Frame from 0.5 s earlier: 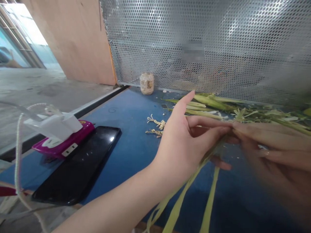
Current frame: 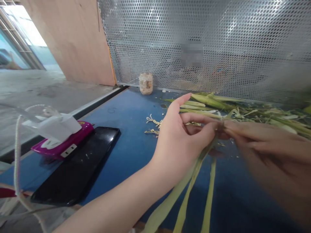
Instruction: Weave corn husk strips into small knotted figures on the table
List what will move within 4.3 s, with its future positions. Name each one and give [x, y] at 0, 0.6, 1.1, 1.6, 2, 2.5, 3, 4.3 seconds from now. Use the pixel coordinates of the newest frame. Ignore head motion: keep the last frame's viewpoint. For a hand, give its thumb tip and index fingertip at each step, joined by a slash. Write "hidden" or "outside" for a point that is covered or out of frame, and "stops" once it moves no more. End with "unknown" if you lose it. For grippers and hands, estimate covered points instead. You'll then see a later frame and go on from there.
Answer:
knotted bunch of long green corn husk strips: [194, 171] [187, 164] [187, 163] [183, 157] [186, 159] [192, 162] [202, 167] [196, 163]
left hand: [221, 124]/[191, 94] [200, 121]/[188, 109] [189, 128]/[183, 121] [189, 123]/[182, 121] [194, 123]/[185, 121] [202, 127]/[190, 125] [203, 131]/[191, 128] [208, 130]/[183, 112]

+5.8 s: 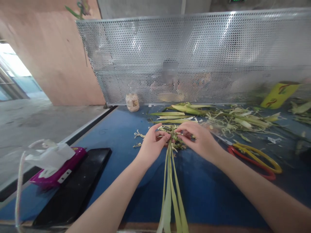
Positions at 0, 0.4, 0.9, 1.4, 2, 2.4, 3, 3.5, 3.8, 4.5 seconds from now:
knotted bunch of long green corn husk strips: [170, 167] [171, 168] [172, 167] [170, 165] [173, 167] [179, 167] [178, 167] [174, 165] [163, 164] [168, 165]
left hand: [170, 134]/[164, 124] [172, 137]/[168, 128] [174, 139]/[170, 131] [173, 138]/[169, 131] [173, 138]/[166, 128] [176, 140]/[171, 129] [175, 140]/[169, 129] [172, 134]/[167, 123] [169, 131]/[164, 125] [176, 135]/[172, 125]
right hand: [181, 136]/[176, 134] [179, 140]/[170, 139] [179, 139]/[176, 140] [177, 145]/[185, 142] [179, 141]/[181, 145] [178, 141]/[181, 149] [177, 142]/[179, 150] [178, 139]/[178, 145] [178, 140]/[179, 147] [183, 140]/[174, 140]

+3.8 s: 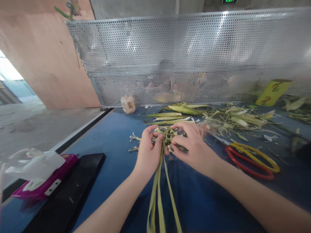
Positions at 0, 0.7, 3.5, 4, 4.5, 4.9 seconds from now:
knotted bunch of long green corn husk strips: [159, 170] [164, 171] [176, 164] [176, 168] [174, 168] [169, 162]
left hand: [165, 134]/[159, 127] [172, 138]/[167, 128] unknown
right hand: [174, 143]/[175, 150] [179, 144]/[169, 144] [184, 145]/[183, 149] [185, 141]/[184, 145] [180, 146]/[183, 149] [187, 138]/[183, 131]

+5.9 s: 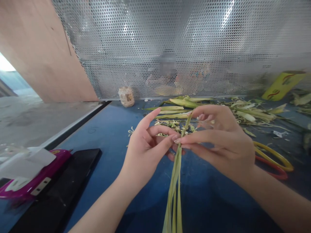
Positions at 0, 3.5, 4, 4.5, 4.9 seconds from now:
knotted bunch of long green corn husk strips: [176, 168] [182, 172] stops
right hand: [184, 140]/[180, 141] [191, 142]/[189, 141] [188, 143]/[188, 144] [190, 139]/[189, 138] [190, 136]/[189, 138]

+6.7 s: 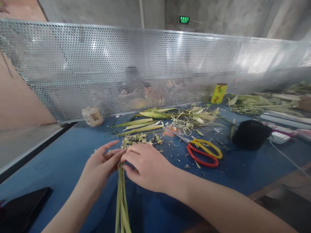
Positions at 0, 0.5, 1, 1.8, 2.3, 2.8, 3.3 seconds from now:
knotted bunch of long green corn husk strips: [121, 189] [120, 188] [121, 179] [119, 174] stops
left hand: [129, 151]/[120, 142] [125, 150]/[119, 142] [125, 146]/[118, 141] [124, 147]/[115, 140] [123, 147]/[114, 140] stops
right hand: [125, 166]/[123, 164] [125, 167]/[122, 165] [178, 123]/[170, 118] [189, 123]/[182, 115] [188, 122]/[182, 115] [187, 123]/[176, 113] [192, 121]/[185, 110]

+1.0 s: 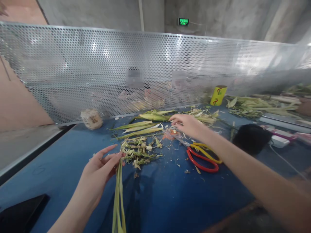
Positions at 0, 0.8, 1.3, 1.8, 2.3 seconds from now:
right hand: [177, 127]/[169, 122] [188, 126]/[182, 118] [187, 124]/[181, 118] [186, 126]/[175, 116] [192, 124]/[184, 112]

